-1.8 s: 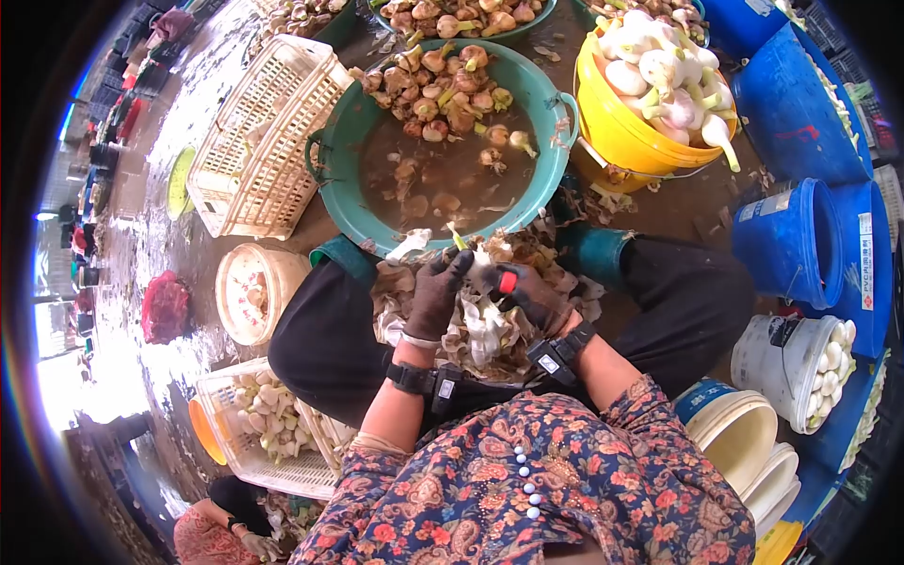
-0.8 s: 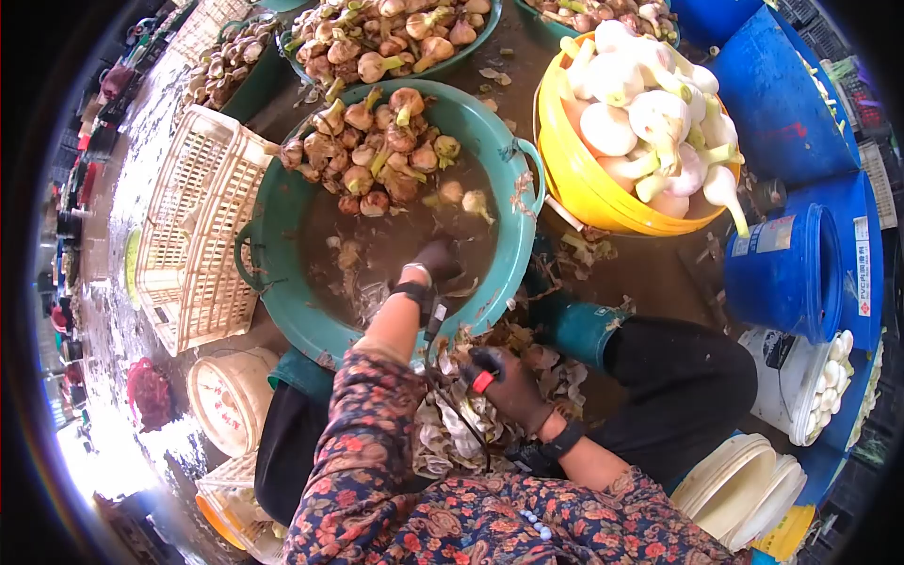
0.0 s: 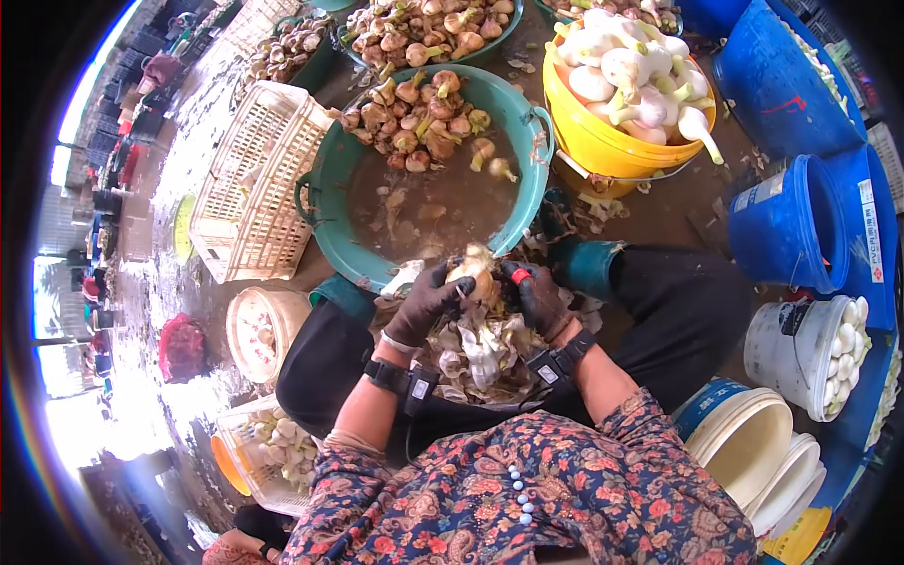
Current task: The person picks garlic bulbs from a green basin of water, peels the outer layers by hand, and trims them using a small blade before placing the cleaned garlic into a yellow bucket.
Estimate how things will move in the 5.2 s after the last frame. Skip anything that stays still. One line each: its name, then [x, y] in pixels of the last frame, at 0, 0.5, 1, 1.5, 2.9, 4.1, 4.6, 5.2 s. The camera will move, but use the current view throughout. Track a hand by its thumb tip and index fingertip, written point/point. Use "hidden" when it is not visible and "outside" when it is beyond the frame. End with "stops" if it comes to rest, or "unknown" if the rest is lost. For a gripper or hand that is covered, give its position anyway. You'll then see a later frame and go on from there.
small trimming blade: [508, 268] [498, 267] [493, 289] [483, 303] [503, 283] [498, 283] [505, 273] [496, 277]
large garlic bulb: [475, 274] [487, 291] [475, 290] [474, 293] [481, 300] [476, 296] [480, 287] [483, 295]
left hand: [479, 288]/[478, 269] [477, 299]/[477, 286] [462, 286]/[454, 272] [444, 279]/[452, 282] [420, 293]/[412, 290] [452, 309]/[440, 308] [467, 298]/[463, 291] [458, 297]/[452, 297]
right hand: [503, 266]/[494, 284] [493, 262]/[482, 284] [488, 286]/[470, 278] [476, 295]/[465, 285] [493, 285]/[472, 282] [491, 277]/[469, 283] [504, 270]/[473, 281] [501, 269]/[470, 285]

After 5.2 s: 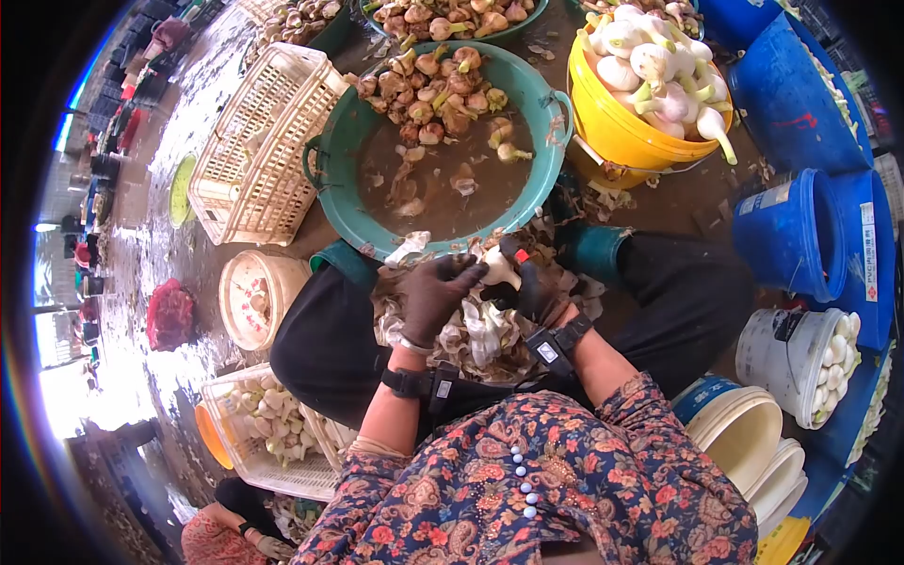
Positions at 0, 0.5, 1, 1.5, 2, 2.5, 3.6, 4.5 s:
small trimming blade: [511, 249] [516, 254] [507, 269] [769, 111] [612, 123] [515, 212] [531, 244] [557, 239]
large garlic bulb: [496, 267] [493, 274] [491, 286] [730, 124] [700, 125] stops
garlic bulb with green stem: [507, 151] [507, 151] [507, 151] [507, 151] [505, 187] [503, 230] [515, 266] [533, 243]
left hand: [472, 267]/[465, 266] [443, 268]/[426, 274] [463, 267]/[446, 266] [486, 205]/[472, 197] [521, 172]/[515, 157] [516, 244]/[506, 213] [515, 272]/[504, 236] [450, 323]/[464, 306]
right hand: [518, 241]/[484, 255] [512, 245]/[480, 266] [499, 278]/[484, 271] [700, 120]/[737, 111] [601, 125]/[619, 112] [510, 208]/[521, 216] [524, 248]/[518, 250] [556, 229]/[528, 226]

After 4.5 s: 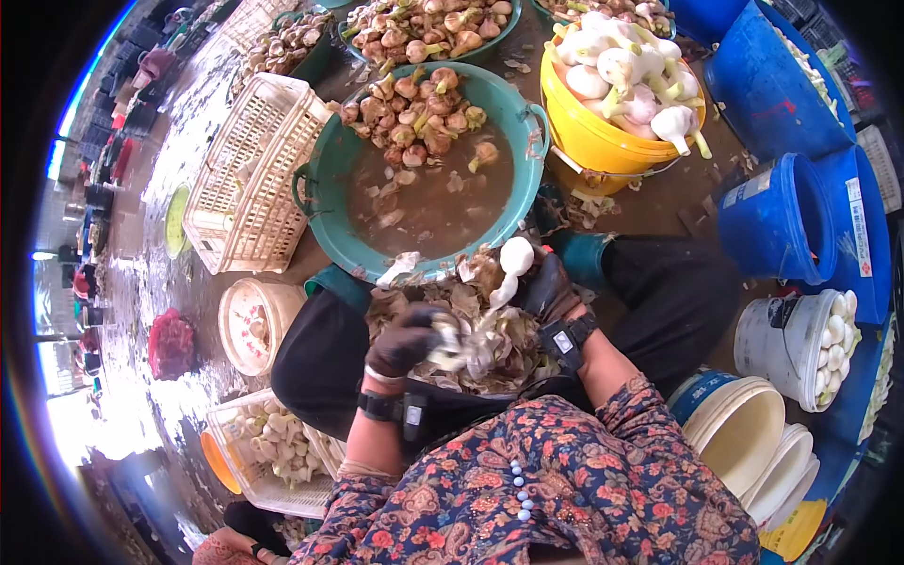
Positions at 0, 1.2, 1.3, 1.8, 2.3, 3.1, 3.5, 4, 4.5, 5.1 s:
small trimming blade: [538, 250] [514, 242] [523, 241] [510, 249] [487, 277] [502, 263] [487, 290] [524, 250] [535, 230] [666, 73]
round tan garlic bulb: [486, 153] [486, 153] [504, 175] [474, 275] [472, 283] [482, 282] [465, 280] [500, 266] [518, 254] [661, 57]
left hand: [439, 338]/[452, 320] [491, 169]/[480, 169] [494, 183]/[490, 181] [479, 259]/[483, 256] [492, 296]/[488, 274] [484, 294]/[471, 265] [438, 269]/[450, 265] [417, 291]/[427, 278] [438, 259]/[426, 254] [431, 150]/[399, 149]
right hand: [537, 240]/[509, 240] [515, 233]/[501, 250] [523, 231]/[510, 239] [505, 251]/[515, 244] [484, 272]/[491, 275] [499, 261]/[474, 276] [480, 294]/[470, 260] [518, 252]/[503, 255] [534, 231]/[516, 231] [665, 83]/[668, 65]

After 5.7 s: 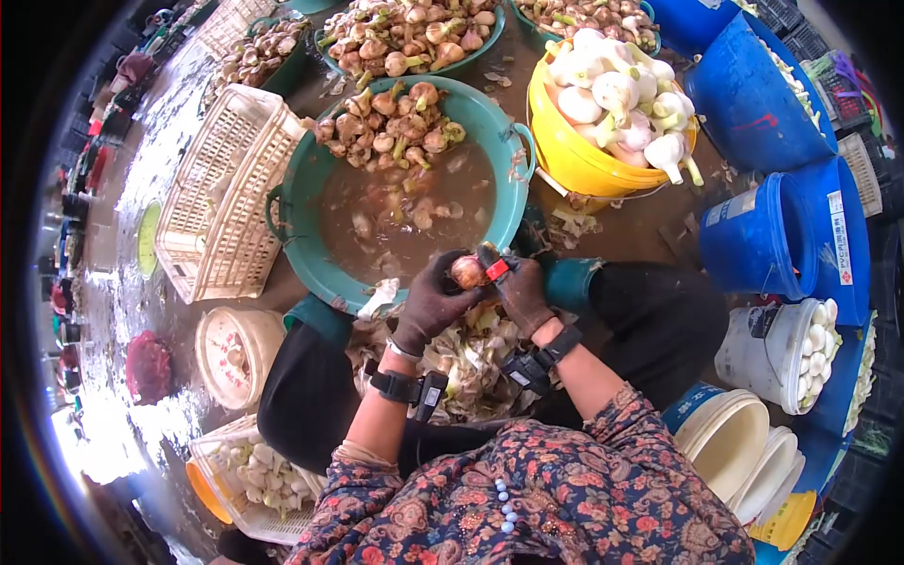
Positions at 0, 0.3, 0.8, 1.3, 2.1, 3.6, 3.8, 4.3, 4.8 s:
small trimming blade: [489, 258] [501, 293] [497, 297] [480, 304] [523, 264] [503, 285] [506, 284] [489, 306] [489, 306]
reddish garlic bulb: [468, 271] [472, 302] [493, 329] [470, 320] [507, 286] hidden hidden hidden hidden
pale pinkish garlic bulb: hidden hidden hidden hidden hidden [474, 295] [485, 294] [488, 314] [465, 309]
left hand: [482, 293]/[468, 254] [478, 315]/[472, 282] [487, 323]/[474, 287] [435, 295]/[448, 290] [404, 375]/[411, 357] [495, 318]/[482, 282] [500, 320]/[484, 282] [471, 312]/[469, 300] [447, 305]/[451, 302]
right hand: [484, 255]/[488, 271] [497, 289]/[495, 297] [490, 294]/[485, 314] [491, 327]/[474, 288] [521, 261]/[506, 257] [495, 279]/[492, 284] [501, 283]/[482, 285] [485, 316]/[478, 308] [492, 330]/[473, 297]

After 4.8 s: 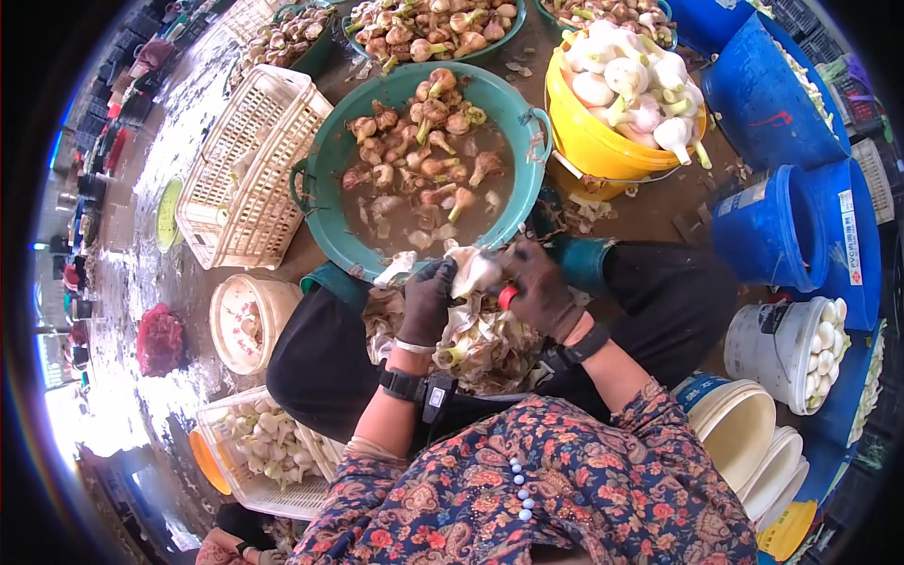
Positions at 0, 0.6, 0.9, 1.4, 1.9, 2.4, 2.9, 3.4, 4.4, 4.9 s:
small trimming blade: [501, 268] [541, 240] [515, 247] [504, 262] [526, 240] [523, 236] [508, 242] [501, 249] [495, 283] [529, 236]
pale pinkish garlic bulb: [479, 271] [518, 253] [496, 251] [496, 252] [501, 259] [221, 143] hidden hidden hidden hidden
garlic bulb with long green stem: [463, 199] [463, 199] [463, 199] [463, 199] [463, 199] [463, 199] [473, 202] [485, 259] [478, 274] [513, 254]
left hand: [462, 268]/[465, 266] [455, 312]/[457, 292] [486, 265]/[477, 262] [483, 263]/[485, 266] [458, 287]/[447, 285] [359, 170]/[361, 148] [481, 199]/[472, 204] [500, 281]/[481, 247] [452, 276]/[452, 254] [472, 345]/[468, 332]
right hand: [503, 293]/[487, 258] [538, 234]/[529, 242] [512, 244]/[514, 246] [498, 258]/[502, 255] [523, 243]/[513, 250] [523, 229]/[503, 243] [505, 235]/[498, 240] [498, 244]/[497, 254] [484, 286]/[477, 252] [523, 238]/[519, 239]

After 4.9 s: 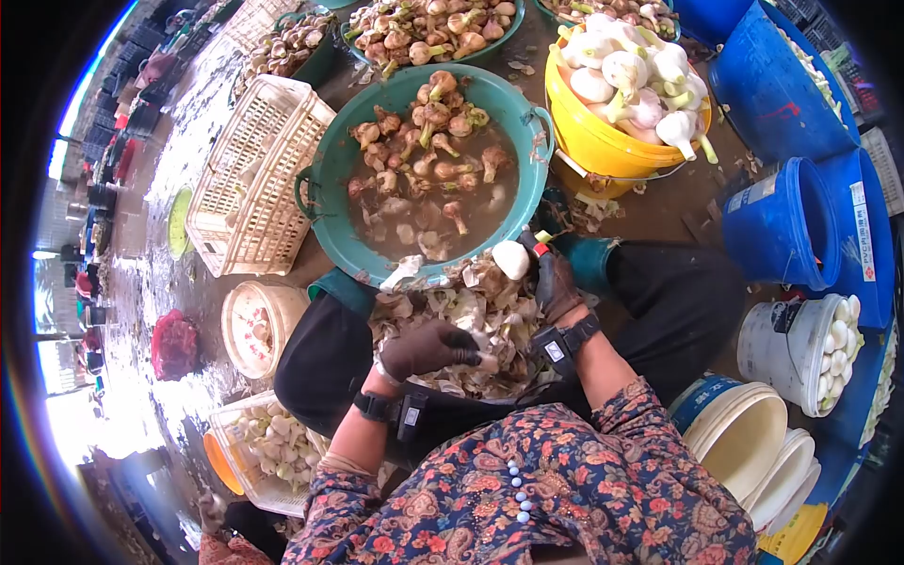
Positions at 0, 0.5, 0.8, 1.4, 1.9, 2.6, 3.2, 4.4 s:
small trimming blade: [530, 239] [517, 247] [512, 250] [497, 263] [525, 244] [496, 268] [523, 241] [508, 245]
garlic bulb with long green stem: [511, 258] [493, 262] [487, 266] [476, 278] [484, 281] [483, 284] [499, 265] [513, 285]
small brown garlic bulb: [452, 210] [452, 210] [452, 210] [452, 210] [452, 210] [452, 210] [452, 210] [481, 224]
left hand: [473, 351]/[470, 337] [486, 291]/[485, 281] [473, 279]/[452, 247] [459, 258]/[484, 272] [470, 278]/[487, 273] [484, 283]/[480, 274] [469, 279]/[460, 272] [487, 246]/[485, 229]
right hand: [523, 241]/[520, 242] [519, 243]/[505, 259] [511, 246]/[504, 265] [493, 259]/[494, 273] [512, 248]/[499, 241] [493, 266]/[483, 254] [519, 237]/[510, 236] [504, 240]/[504, 248]

